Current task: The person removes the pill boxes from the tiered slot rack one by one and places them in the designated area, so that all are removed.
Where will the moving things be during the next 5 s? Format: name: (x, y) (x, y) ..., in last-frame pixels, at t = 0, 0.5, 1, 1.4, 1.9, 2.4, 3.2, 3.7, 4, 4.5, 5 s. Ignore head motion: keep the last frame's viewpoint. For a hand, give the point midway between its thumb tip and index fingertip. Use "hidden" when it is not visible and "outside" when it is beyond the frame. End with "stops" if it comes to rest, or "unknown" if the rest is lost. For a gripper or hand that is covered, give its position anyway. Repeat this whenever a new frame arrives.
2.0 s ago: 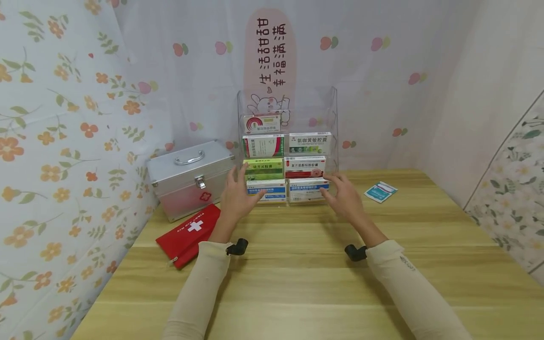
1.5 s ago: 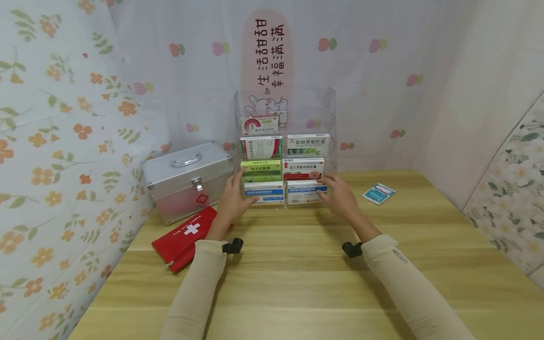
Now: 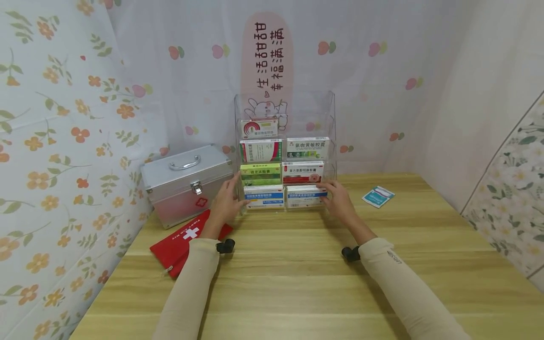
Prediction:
blue and white pill box: (306, 196) (305, 196) (310, 188) (310, 186) (301, 203) (291, 221) (282, 223) (275, 225) (270, 227) stops
right hand: (322, 191) (322, 191) (327, 186) (328, 185) (318, 198) (309, 210) (298, 219) (291, 219) (285, 220) (282, 221) (295, 207)

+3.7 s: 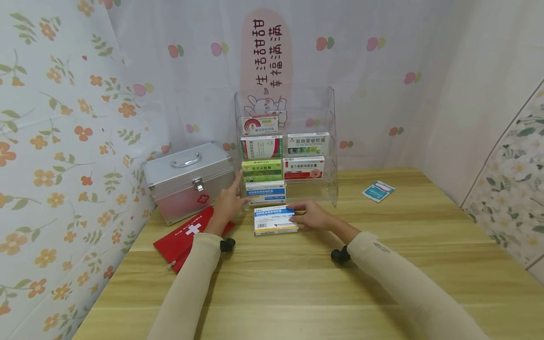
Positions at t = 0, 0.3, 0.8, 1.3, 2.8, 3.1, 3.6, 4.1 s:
right hand: (291, 214) (286, 215) (283, 216) (295, 203) (283, 193) (281, 194) (282, 192) (290, 184)

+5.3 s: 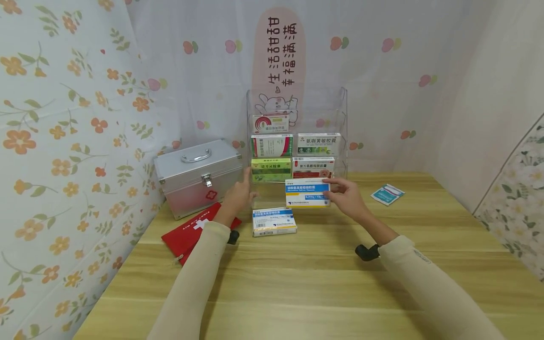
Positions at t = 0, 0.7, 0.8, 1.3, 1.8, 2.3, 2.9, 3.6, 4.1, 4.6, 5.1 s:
blue and white pill box: (308, 193) (319, 206) (319, 207) (318, 214) (318, 218) (316, 220) (313, 219) stops
right hand: (327, 187) (340, 199) (340, 201) (337, 206) (338, 209) (334, 210) (331, 211) (328, 213) (329, 213) (334, 200) (332, 188)

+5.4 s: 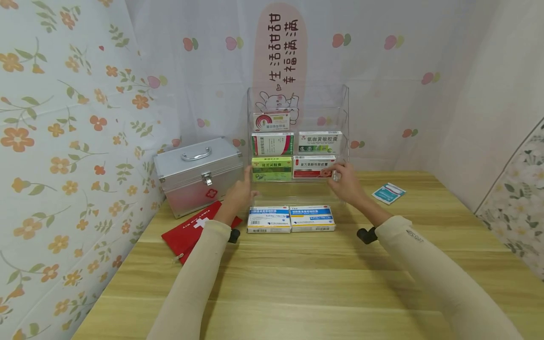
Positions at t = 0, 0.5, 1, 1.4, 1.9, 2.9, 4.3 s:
red and white pill box: (314, 167) (314, 167) (314, 167) (314, 167) (313, 167) (316, 161) (336, 157)
right hand: (331, 176) (329, 168) (327, 168) (327, 169) (327, 170) (335, 161) (357, 161)

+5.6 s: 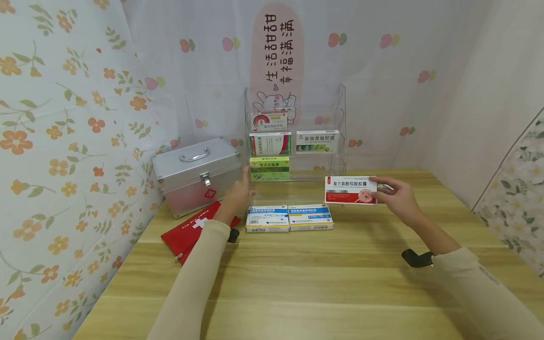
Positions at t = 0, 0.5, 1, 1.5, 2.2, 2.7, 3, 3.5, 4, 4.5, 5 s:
red and white pill box: (350, 190) (355, 199) (357, 208) stops
right hand: (373, 185) (378, 193) (377, 198) (374, 202) (372, 207) (373, 201) (364, 189) (334, 183) (308, 176) (294, 170) (285, 171)

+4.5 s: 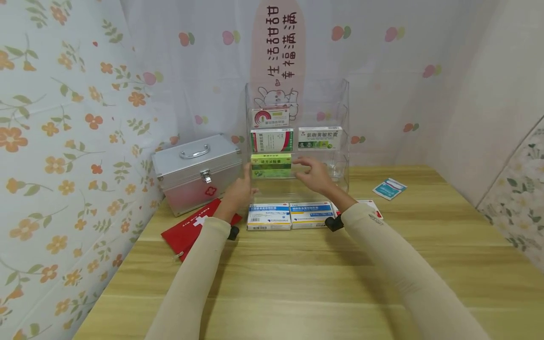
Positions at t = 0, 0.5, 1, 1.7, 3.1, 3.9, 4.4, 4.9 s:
green pill box: (271, 165) (271, 165) (271, 166) (282, 161) (290, 171) (287, 190) (284, 209) (281, 227)
right hand: (297, 168) (287, 169) (288, 169) (299, 162) (311, 172) (309, 189) (306, 207) (301, 222)

